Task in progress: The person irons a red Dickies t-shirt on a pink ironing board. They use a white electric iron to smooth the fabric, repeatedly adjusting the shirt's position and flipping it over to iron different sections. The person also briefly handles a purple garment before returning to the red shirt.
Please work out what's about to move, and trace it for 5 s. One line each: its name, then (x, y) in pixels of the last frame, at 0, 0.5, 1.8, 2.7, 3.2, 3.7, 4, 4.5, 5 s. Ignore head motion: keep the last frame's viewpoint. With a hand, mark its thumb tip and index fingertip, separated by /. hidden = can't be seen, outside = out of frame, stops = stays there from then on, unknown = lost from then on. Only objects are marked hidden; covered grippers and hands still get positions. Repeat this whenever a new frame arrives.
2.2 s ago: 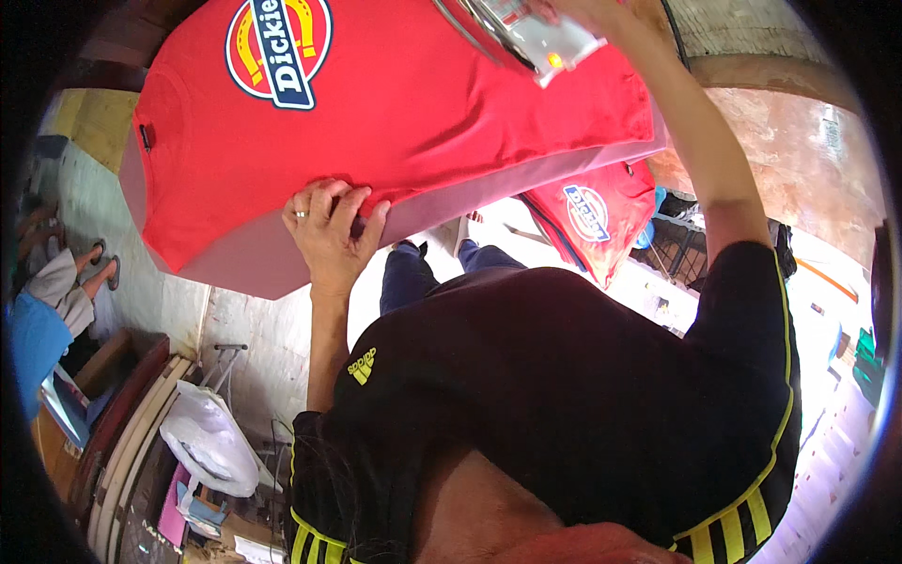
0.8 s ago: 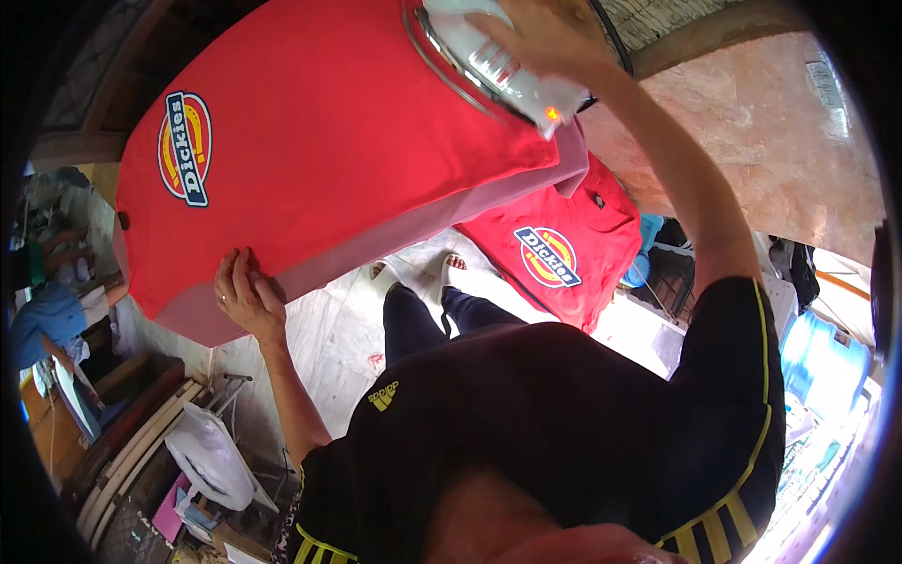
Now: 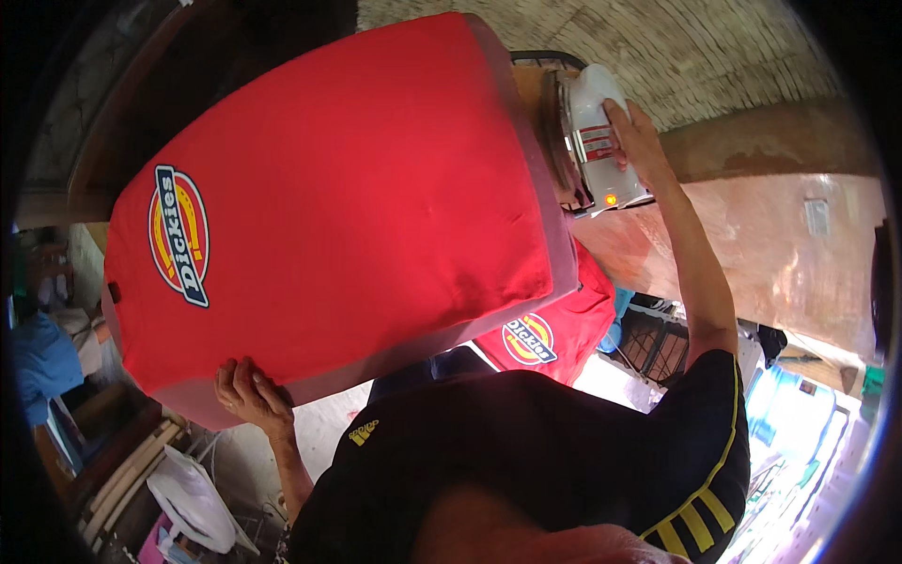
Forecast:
red Dickies shirt: (324, 204) (324, 204) (316, 189) (335, 243) (333, 230) (346, 245) (340, 259) (341, 267) (343, 254)
white electric iron: (595, 141) (576, 115) (599, 135) stops
left hand: (256, 373)/(243, 360) (249, 363)/(236, 350) (161, 364)/(157, 347) (224, 438)/(215, 426) (121, 295)/(107, 296) (121, 283)/(122, 287) (120, 287)/(121, 291) stops
right hand: (607, 101)/(607, 117) (602, 70)/(598, 75) (566, 247)/(560, 241) (586, 337)/(584, 329) (316, 209)/(305, 195) (249, 143)/(245, 135) (243, 151)/(243, 145) (276, 51)/(272, 38) (206, 187)/(202, 175)

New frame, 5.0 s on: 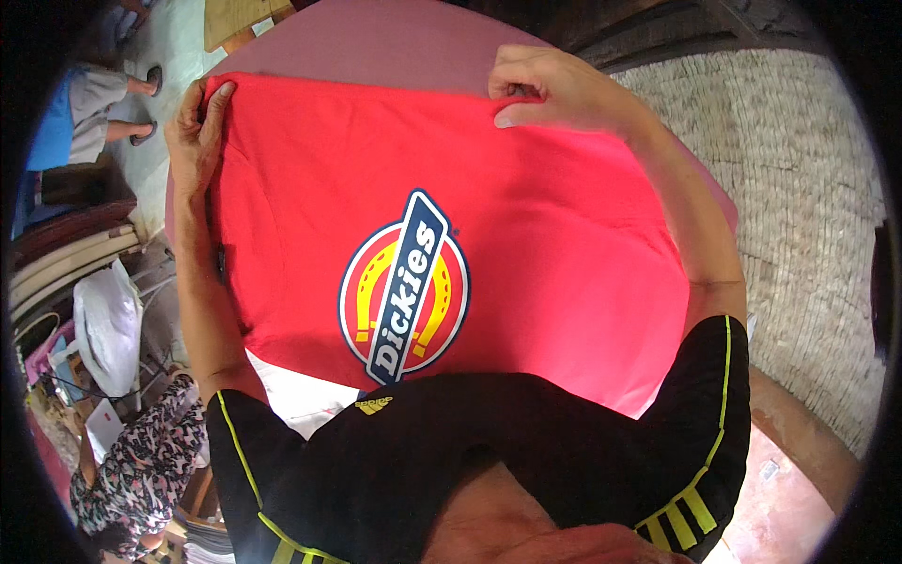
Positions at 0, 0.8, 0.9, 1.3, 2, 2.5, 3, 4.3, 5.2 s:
red Dickies shirt: (479, 247) (470, 242) (469, 242) (464, 252) (508, 256) (514, 265) (543, 301) (544, 291) (544, 291)
white electric iron: (715, 343) (715, 343) (715, 343) (715, 343) (715, 343) (715, 343) (706, 343) (685, 286) (695, 287)
left hand: (226, 87)/(226, 87) (222, 89)/(225, 85) (214, 97)/(217, 92) (219, 93)/(211, 94) (521, 134)/(545, 84) (522, 86)/(529, 62) (650, 243)/(675, 221) (696, 198)/(714, 195) (695, 191)/(698, 182)
right hand: (505, 121)/(505, 100) (528, 84)/(516, 75) (535, 81)/(523, 70) (536, 88)/(533, 77) (611, 176)/(618, 155) (704, 222)/(727, 220) (743, 269)/(767, 261) (720, 286)/(720, 289) (738, 276)/(737, 274)

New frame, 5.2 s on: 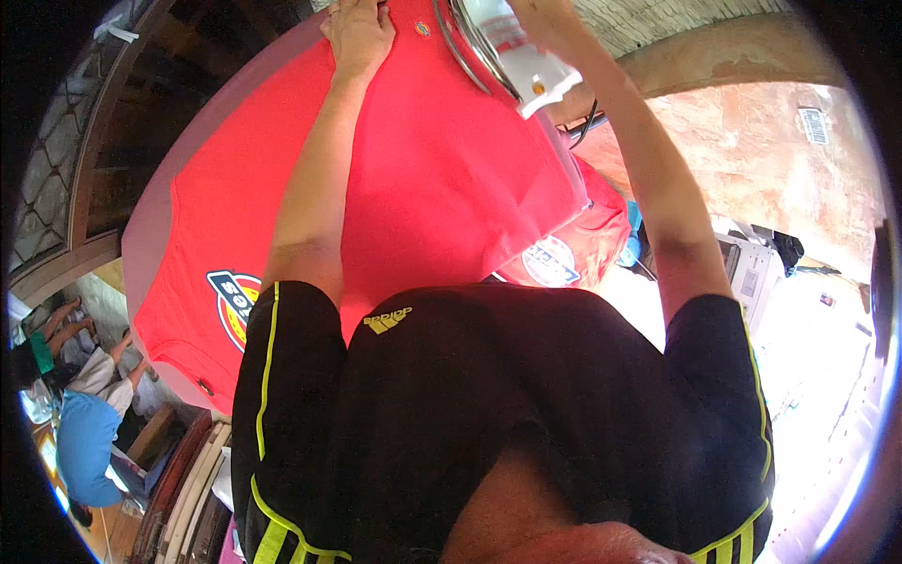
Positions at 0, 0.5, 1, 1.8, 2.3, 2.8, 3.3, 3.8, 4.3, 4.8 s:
red Dickies shirt: (374, 204) (374, 204) (374, 204) (374, 204) (374, 204) (374, 204) (374, 204) (328, 234) (318, 240) (343, 232)
white electric iron: (507, 45) (467, 60) (456, 56) (485, 16) (489, 91) (464, 108) (393, 67) (341, 114) (201, 160) (308, 48)
left hand: (381, 6)/outside (365, 3)/outside (283, 67)/(266, 47) (293, 66)/(274, 51) (278, 67)/(267, 66) (274, 67)/(263, 67) (285, 63)/(273, 58) (191, 171)/(183, 170) (175, 191)/(172, 185) (229, 176)/(187, 169)
right hand: outside (459, 19)/(468, 2) (442, 15)/(463, 7) outside (472, 32)/(478, 7) (430, 71)/(442, 49) (367, 30)/(380, 9) (325, 98)/(344, 75) (191, 143)/(202, 116) (310, 36)/(319, 23)

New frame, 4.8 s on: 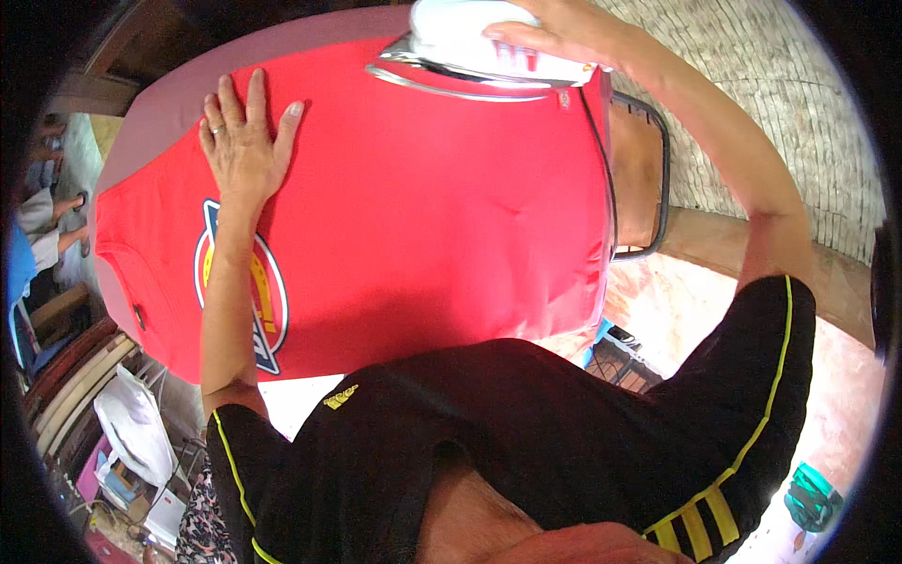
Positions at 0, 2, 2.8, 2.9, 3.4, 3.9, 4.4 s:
red Dickies shirt: (366, 233) (366, 233) (353, 220) (353, 215) (331, 213) (307, 227) (301, 230)
white electric iron: (486, 49) (513, 180) (337, 113) (348, 110) (211, 121) (125, 183) (114, 202)
left hand: (292, 107)/(256, 70) (275, 96)/(246, 67) (137, 166)/(109, 166) (126, 177)/(103, 186) (112, 182)/(116, 180) (112, 219)/(110, 223) (115, 233)/(116, 238)
right hand: (490, 38)/(500, 30) (520, 168)/(529, 136) (298, 81)/(348, 57) (317, 80)/(364, 55) (198, 114)/(214, 76) (100, 180)/(115, 140) (90, 206)/(97, 168)

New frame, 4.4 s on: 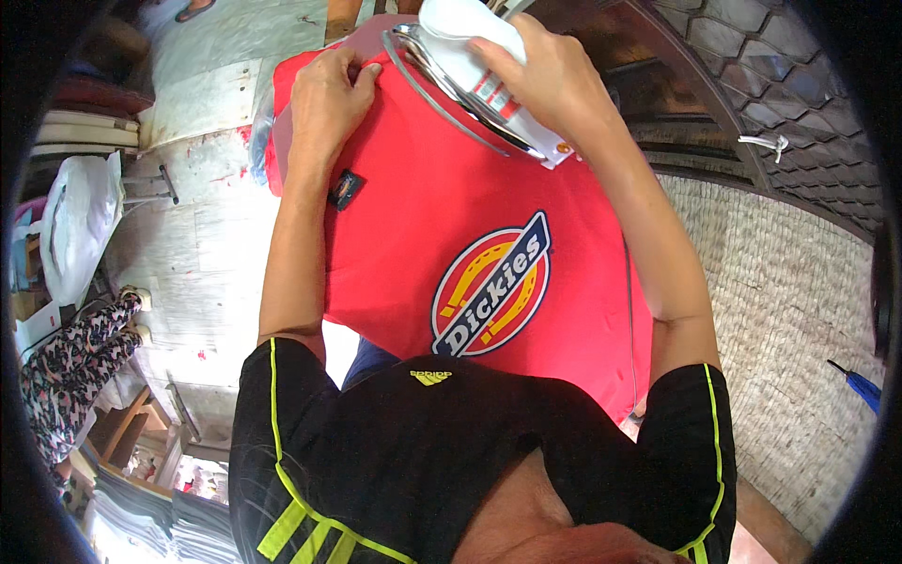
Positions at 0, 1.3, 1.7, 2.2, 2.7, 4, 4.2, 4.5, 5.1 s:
red Dickies shirt: (514, 268) (537, 278) (548, 287) (551, 290) (538, 286) (527, 280) (527, 291) (519, 275) (524, 272)
white electric iron: (482, 82) (539, 130) (649, 203) (664, 261) (576, 167) (499, 125) (463, 108) (477, 127) (438, 190)
left hand: (375, 66)/(359, 67) (416, 38)/(385, 34) (423, 37)/(394, 22) (421, 30)/(393, 25) (425, 28)/(397, 29) (351, 58)/(344, 69) (327, 114)/(308, 109) (301, 208)/(290, 233) (294, 207)/(287, 237)
right hand: (469, 43)/(502, 32) (538, 105)/(568, 93) (664, 185)/(667, 173) (688, 245)/(679, 243) (590, 155)/(600, 138) (504, 92)/(505, 65) (439, 57)/(466, 47) (456, 80)/(485, 62) (465, 180)/(473, 142)

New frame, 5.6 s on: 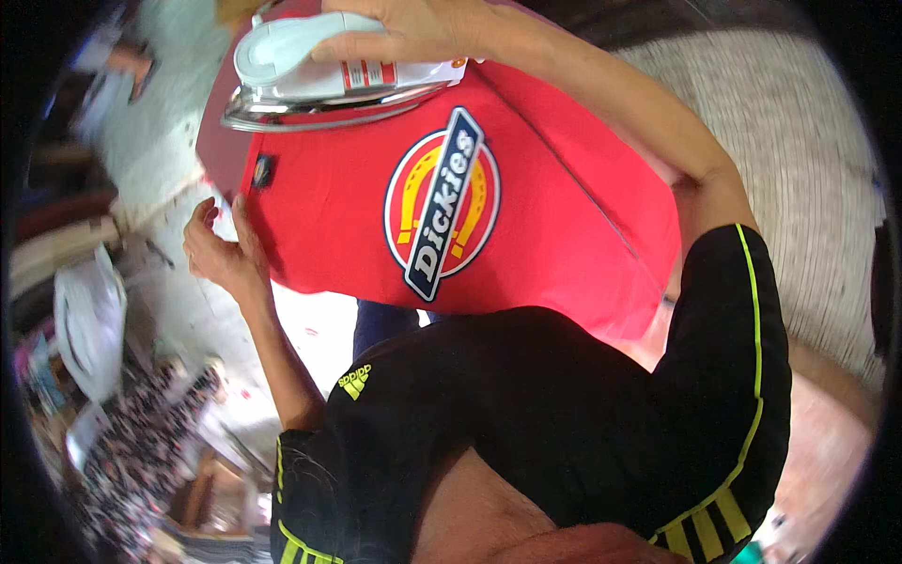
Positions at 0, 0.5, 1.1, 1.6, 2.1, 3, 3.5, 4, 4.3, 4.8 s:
red Dickies shirt: (500, 204) (500, 204) (500, 204) (500, 204) (492, 201) (641, 350) (673, 349) (774, 144) (579, 229) (478, 220)
white electric iron: (338, 73) (743, 232) (698, 283) (686, 257) (689, 268) stops
left hand: (243, 193)/(221, 199) (644, 224)/(630, 161) (605, 372)/(622, 363) (486, 348)/(484, 342) (437, 311)/(437, 298) (449, 491)/(465, 443) (863, 348)/(854, 216) unknown
right hand: (335, 52)/(358, 25) (819, 132)/(793, 143) (722, 264)/(714, 268) (711, 249)/(709, 249) (670, 163)/(677, 145) (812, 386)/(808, 375) (856, 342)/(854, 324) (862, 336)/(863, 314) (736, 361)/(738, 344) (582, 375)/(582, 371)

